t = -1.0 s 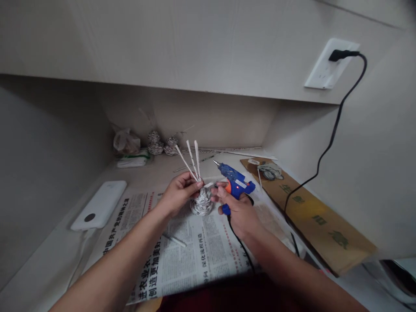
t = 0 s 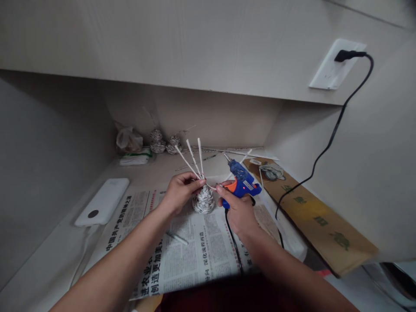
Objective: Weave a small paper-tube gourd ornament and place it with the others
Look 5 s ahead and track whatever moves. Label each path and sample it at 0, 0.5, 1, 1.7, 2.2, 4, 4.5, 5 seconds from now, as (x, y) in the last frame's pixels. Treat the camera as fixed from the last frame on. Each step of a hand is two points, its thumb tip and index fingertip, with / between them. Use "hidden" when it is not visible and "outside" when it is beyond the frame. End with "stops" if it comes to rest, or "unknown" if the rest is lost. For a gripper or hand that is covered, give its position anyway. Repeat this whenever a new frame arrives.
blue hot glue gun: (243, 179) (232, 186) (241, 185) (242, 183) (244, 182) (328, 195) (310, 200) (298, 203)
left hand: (208, 181)/(202, 182) (208, 181)/(201, 183) (200, 176)/(199, 170) (201, 181)/(199, 176) (209, 199)/(215, 183) (216, 197)/(206, 185) (214, 195)/(207, 184) (213, 192)/(206, 183)
right hand: (220, 186)/(223, 185) (210, 191)/(211, 192) (218, 189)/(219, 189) (218, 188)/(220, 187) (220, 189)/(221, 187) (309, 202)/(314, 208) (309, 204)/(307, 203) (292, 205)/(292, 202)

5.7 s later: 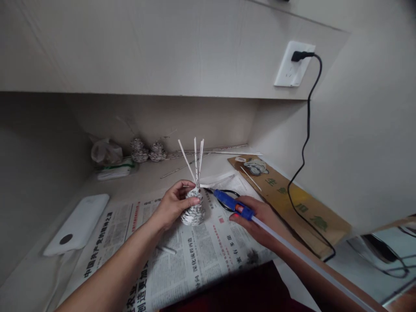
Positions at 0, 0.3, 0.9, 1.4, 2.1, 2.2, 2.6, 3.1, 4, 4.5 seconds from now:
woven paper-tube gourd: (193, 208) (192, 208) (192, 207) (192, 205) (194, 211) (195, 211) (196, 206) (190, 195) (197, 207) (198, 207)
blue hot glue gun: (235, 206) (251, 195) (298, 188) (288, 186) (285, 189) stops
right hand: (232, 215)/(234, 208) (249, 201)/(249, 198) (300, 194)/(305, 192) (290, 192)/(294, 187) (211, 192)/(206, 191) (210, 193)/(205, 190) (202, 189)/(202, 189) (198, 185)/(199, 190) (199, 193)/(195, 193) (200, 193)/(197, 194)

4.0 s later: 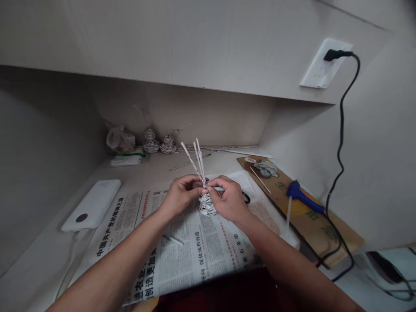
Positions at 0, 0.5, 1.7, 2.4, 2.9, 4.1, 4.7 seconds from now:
woven paper-tube gourd: (207, 202) (208, 203) (202, 195) (192, 195) (196, 196) (206, 205) (204, 200)
black scissors: (246, 198) (246, 198) (229, 193) (272, 170) (220, 210) (223, 209) (226, 206)
left hand: (209, 191)/(206, 181) (209, 191)/(205, 185) (199, 182)/(196, 181) (193, 176)/(190, 174) (197, 179)/(193, 177) (205, 183)/(200, 176) (203, 180)/(199, 171)
right hand: (210, 189)/(206, 188) (211, 189)/(208, 189) (238, 197)/(237, 192) (264, 179)/(259, 176) (215, 223)/(227, 219) (215, 212)/(229, 217) (215, 199)/(221, 219)

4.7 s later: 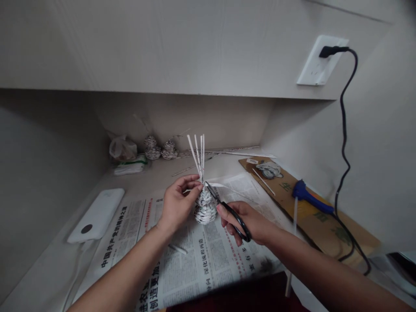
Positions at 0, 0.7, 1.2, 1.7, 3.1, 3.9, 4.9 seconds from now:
woven paper-tube gourd: (205, 206) (205, 206) (206, 205) (209, 208) (207, 213) (211, 218) (224, 218)
blue hot glue gun: (306, 193) (306, 193) (306, 193) (306, 193) hidden (249, 208) (255, 209)
black scissors: (228, 212) (226, 213) (225, 215) (230, 215) (261, 199) stops
left hand: (203, 185)/(199, 177) (203, 186)/(195, 176) (204, 188)/(198, 179) (206, 189)/(201, 178) (205, 190)/(204, 183) (210, 195)/(209, 188) (212, 199)/(213, 187)
right hand: (217, 205)/(224, 225) (214, 204)/(219, 227) (214, 209)/(221, 225) (219, 215)/(230, 225) unknown

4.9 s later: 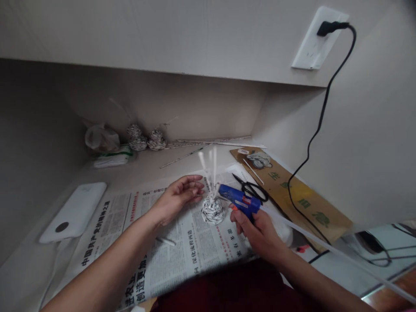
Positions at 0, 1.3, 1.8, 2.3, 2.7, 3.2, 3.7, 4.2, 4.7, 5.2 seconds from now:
woven paper-tube gourd: (213, 208) (202, 200) (201, 202) (200, 202) (200, 203) (199, 204) (199, 206) (197, 207) (197, 210) (196, 207)
blue hot glue gun: (243, 200) (241, 208) (242, 207) (243, 206) (244, 206) (248, 201) (248, 201) (248, 194) (243, 189) (247, 190)
right hand: (236, 211)/(232, 216) (235, 219)/(232, 210) (236, 217)/(237, 213) (236, 217)/(238, 216) (237, 216)/(237, 215) (241, 214)/(235, 215) (240, 215)/(235, 215) (241, 206)/(237, 217) (240, 196)/(233, 207) (245, 199)/(240, 211)

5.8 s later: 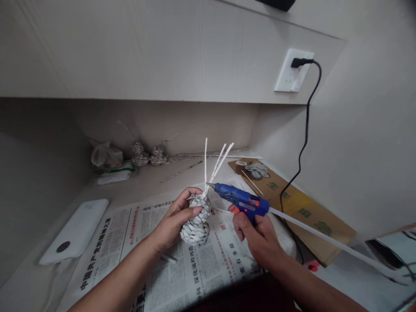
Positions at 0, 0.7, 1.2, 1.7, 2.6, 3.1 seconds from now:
blue hot glue gun: (245, 201) (244, 207) (236, 214) (237, 213) stops
left hand: (201, 208)/(201, 194) (197, 205)/(199, 194) (199, 208)/(201, 195) (193, 202)/(197, 192) (198, 204)/(200, 193) (199, 205)/(201, 196)
right hand: (237, 212)/(232, 215) (237, 218)/(233, 219) (230, 225)/(230, 225) unknown

